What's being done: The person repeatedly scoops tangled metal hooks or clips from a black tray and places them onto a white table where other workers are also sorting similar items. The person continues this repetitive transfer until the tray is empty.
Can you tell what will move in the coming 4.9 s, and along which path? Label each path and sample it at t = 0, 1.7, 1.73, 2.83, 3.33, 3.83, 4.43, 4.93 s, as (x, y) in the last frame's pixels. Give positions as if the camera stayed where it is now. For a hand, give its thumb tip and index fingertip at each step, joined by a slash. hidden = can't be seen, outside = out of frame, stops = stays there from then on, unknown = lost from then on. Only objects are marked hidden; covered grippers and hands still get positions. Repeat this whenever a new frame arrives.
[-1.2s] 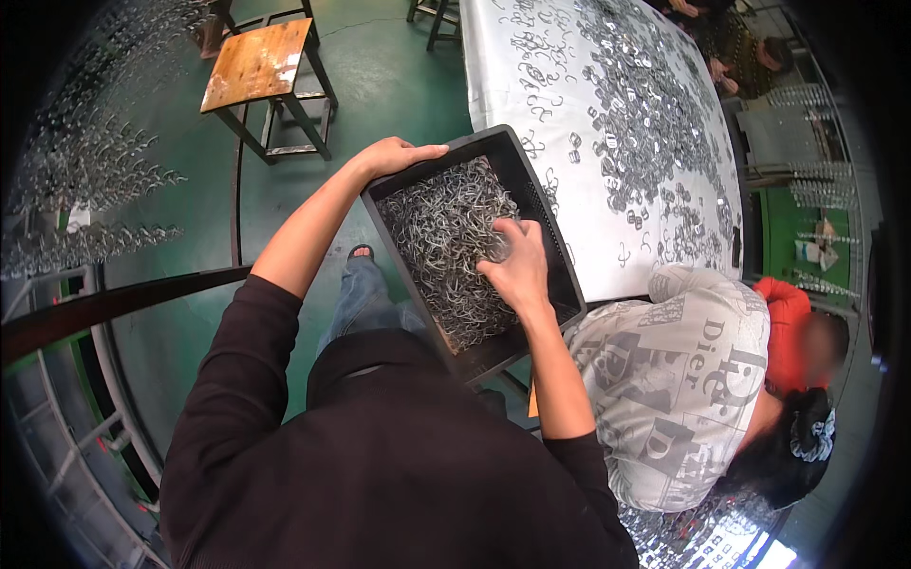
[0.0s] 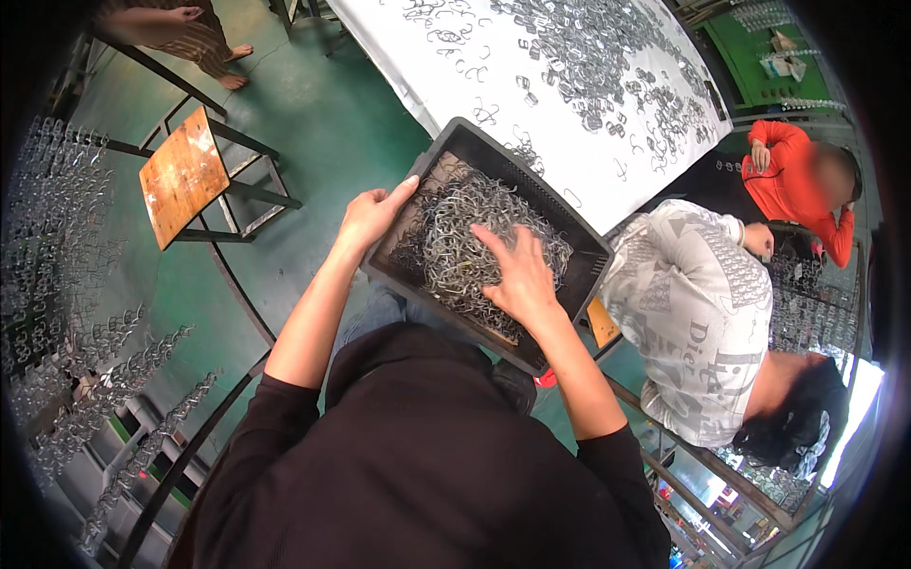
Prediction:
clump of tangled metal hooks: (491, 259) (511, 262) (499, 255) (556, 263) (570, 265) (553, 261) (527, 243) (532, 257)
left hand: (413, 179)/(390, 202) (413, 186)/(389, 222) (413, 185)/(388, 222) (418, 181)/(391, 211) (416, 185)/(394, 215) (418, 181)/(391, 213) (421, 181)/(392, 207) (424, 180)/(395, 202)
right hand: (491, 285)/(478, 228) (527, 271)/(528, 232) (525, 270)/(528, 232) (570, 279)/(577, 236) (585, 286)/(590, 237) (565, 277)/(573, 233) (543, 251)/(553, 207) (536, 257)/(545, 212)

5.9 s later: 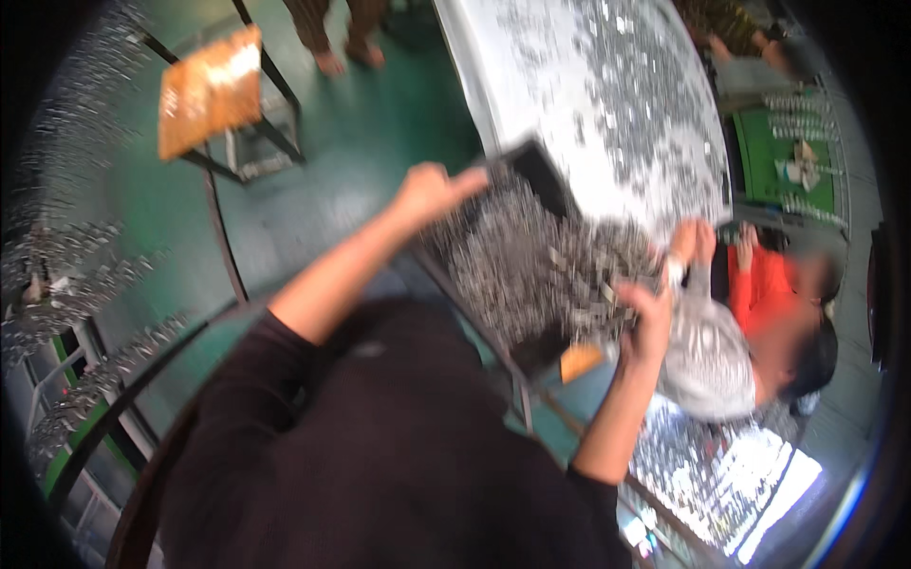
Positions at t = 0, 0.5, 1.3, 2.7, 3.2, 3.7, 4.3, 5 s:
clump of tangled metal hooks: (605, 277) (590, 263) (538, 268) (549, 270) (546, 282) (543, 285) (541, 281) (566, 278)
left hand: (485, 182)/(444, 193) (486, 169)/(447, 188) (481, 168)/(441, 182) (485, 163)/(477, 185) (486, 160)/(478, 179) (482, 165)/(467, 183) (480, 161)/(460, 185) (480, 164)/(461, 187)
right hand: (618, 291)/(640, 249) (610, 276)/(622, 234) (556, 285)/(571, 248) (561, 288)/(580, 260) (557, 293)/(578, 265) (550, 292)/(572, 265) (549, 290)/(571, 266) (576, 288)/(597, 261)

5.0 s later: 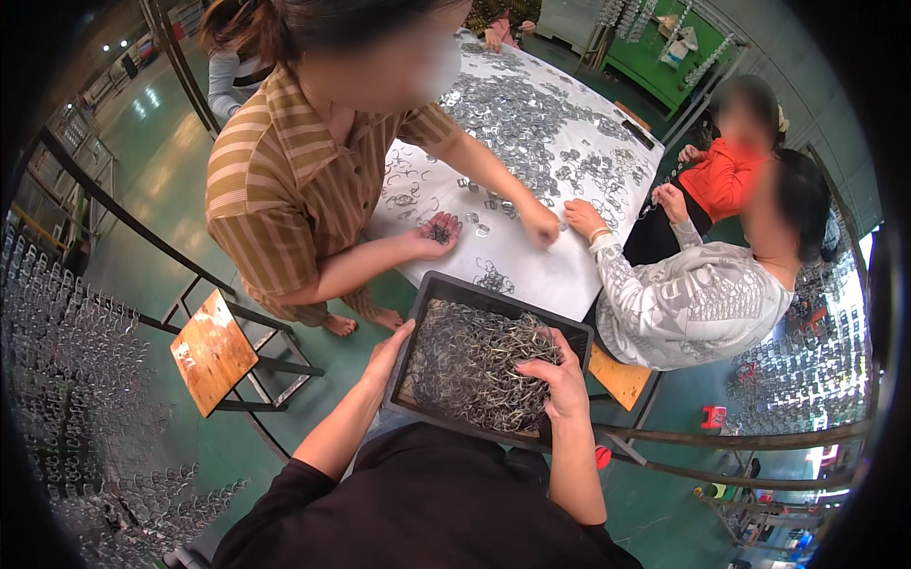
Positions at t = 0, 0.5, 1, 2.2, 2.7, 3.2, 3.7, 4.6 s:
black plastic tray: (490, 360) (486, 362) (485, 362) (473, 346) (459, 340) (472, 346) (485, 355) (489, 355)
clump of tangled metal hooks: (515, 363) (513, 364) (527, 356) (428, 108) (391, 150) stops
left hand: (411, 322)/(419, 342) (413, 323)/(423, 338) (413, 320)/(424, 335) (429, 334)/(419, 359) (433, 336)/(418, 358) (426, 325)/(414, 348) (418, 312)/(428, 327) (421, 313)/(428, 327)
right hand: (522, 368)/(531, 332) (523, 365)/(530, 328) (537, 354)/(541, 312) (438, 83)/(438, 87) (386, 121)/(409, 120) (413, 129)/(418, 132) (476, 352)/(468, 310) (503, 378)/(483, 336)

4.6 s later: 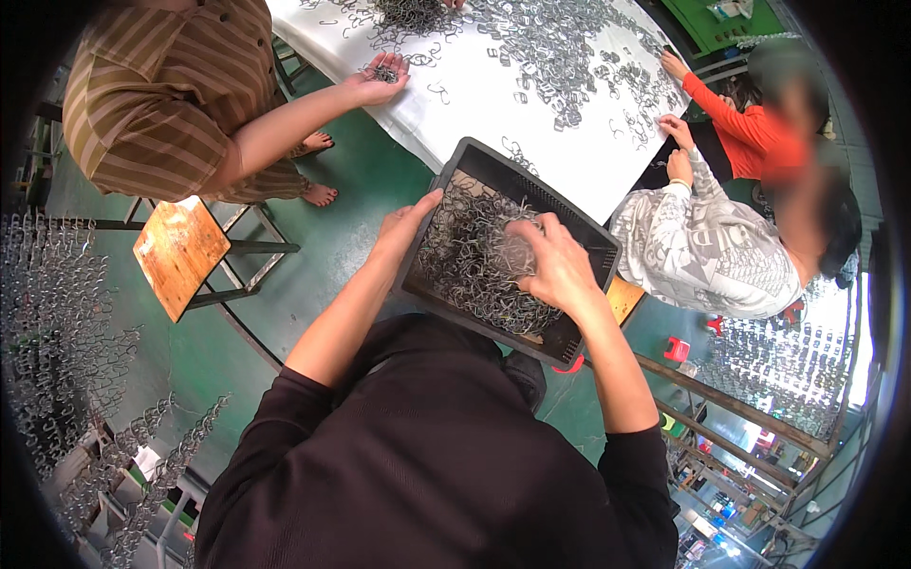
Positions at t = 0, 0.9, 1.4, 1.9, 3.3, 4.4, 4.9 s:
clump of tangled metal hooks: (510, 259) (517, 273) (536, 266) (548, 266) (541, 271) (535, 251) (557, 251)
right hand: (523, 284)/(509, 233) (536, 292)/(530, 243) (542, 285)/(546, 235) (560, 287)/(567, 239) (557, 288)/(566, 240) (540, 260)/(552, 216) (556, 273)/(571, 224)

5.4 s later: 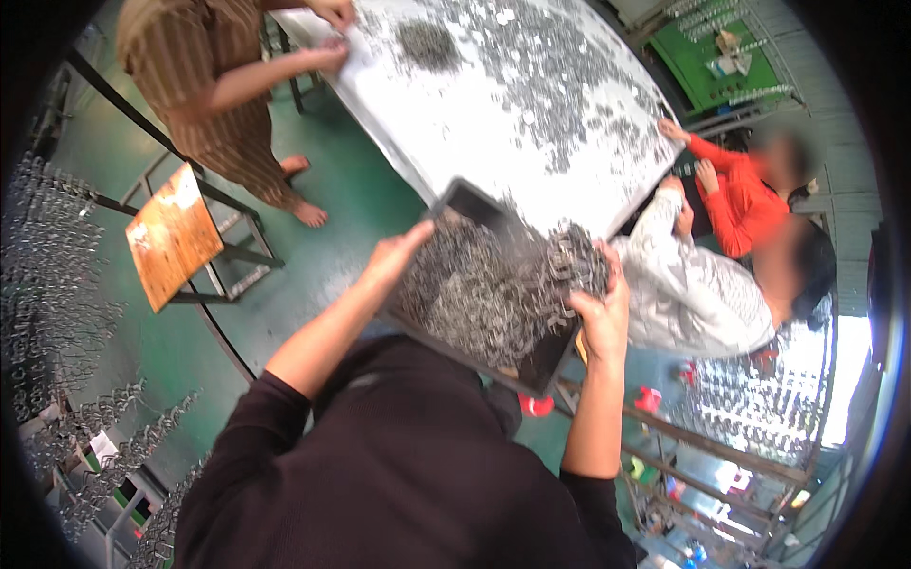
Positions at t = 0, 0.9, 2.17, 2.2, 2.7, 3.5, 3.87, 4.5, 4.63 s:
clump of tangled metal hooks: (565, 270) (558, 259) (570, 261) (574, 261) (568, 261) (584, 243) (582, 124) (453, 74) (455, 76)
left hand: (428, 227)/(427, 248) (432, 227)/(426, 248) (430, 232)/(425, 253) (429, 232)/(425, 254) (427, 227)/(424, 251) (428, 225)/(424, 253) (427, 230)/(423, 259) (434, 248)/(417, 277) (433, 248)/(417, 276)
right hand: (566, 296)/(584, 247) (562, 285)/(577, 232) (581, 291)/(590, 233) (584, 293)/(592, 235) (583, 295)/(584, 236) (603, 278)/(598, 207) (613, 136)/(601, 82) (454, 67)/(463, 45) (458, 66)/(468, 47)

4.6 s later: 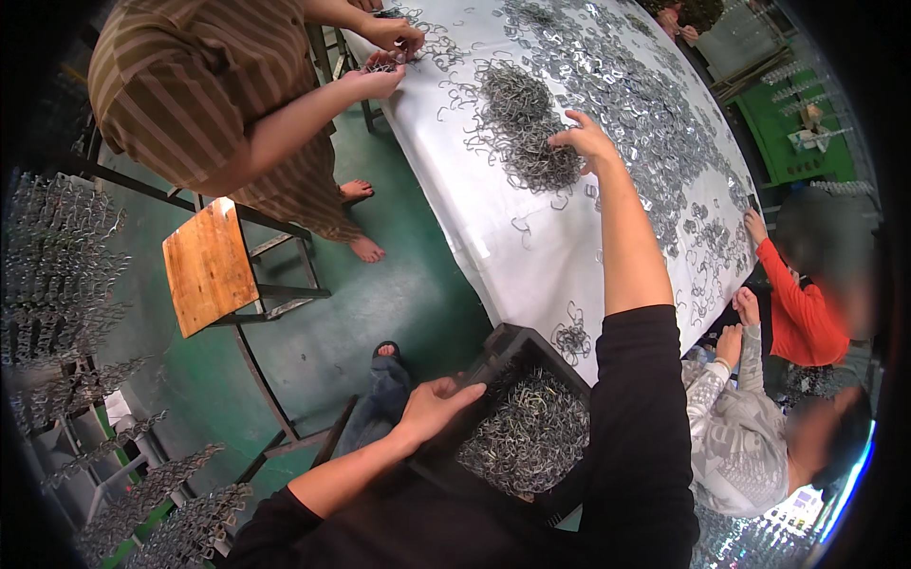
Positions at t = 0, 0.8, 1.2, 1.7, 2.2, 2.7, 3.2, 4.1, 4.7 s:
black plastic tray: (515, 431) (530, 429) stops
clump of tangled metal hooks: hidden hidden (520, 436) (529, 459) (534, 468) (525, 453) (546, 469) (538, 455) (542, 459)
left hand: (479, 388)/(454, 408) (478, 366)/(472, 373) (481, 368)/(471, 373) (475, 361)/(467, 369) (478, 366)/(465, 371) (479, 364)/(471, 373) (482, 365)/(474, 372) (471, 363)/(463, 365) (478, 367)/(469, 371)
right hand: (551, 142)/(565, 114) (573, 450)/(580, 399) (515, 457)/(539, 414) (533, 476)/(548, 450) (534, 477)/(548, 457) (532, 466)/(544, 445) (554, 479)/(570, 460) (541, 468)/(562, 447) (554, 466)/(576, 448)

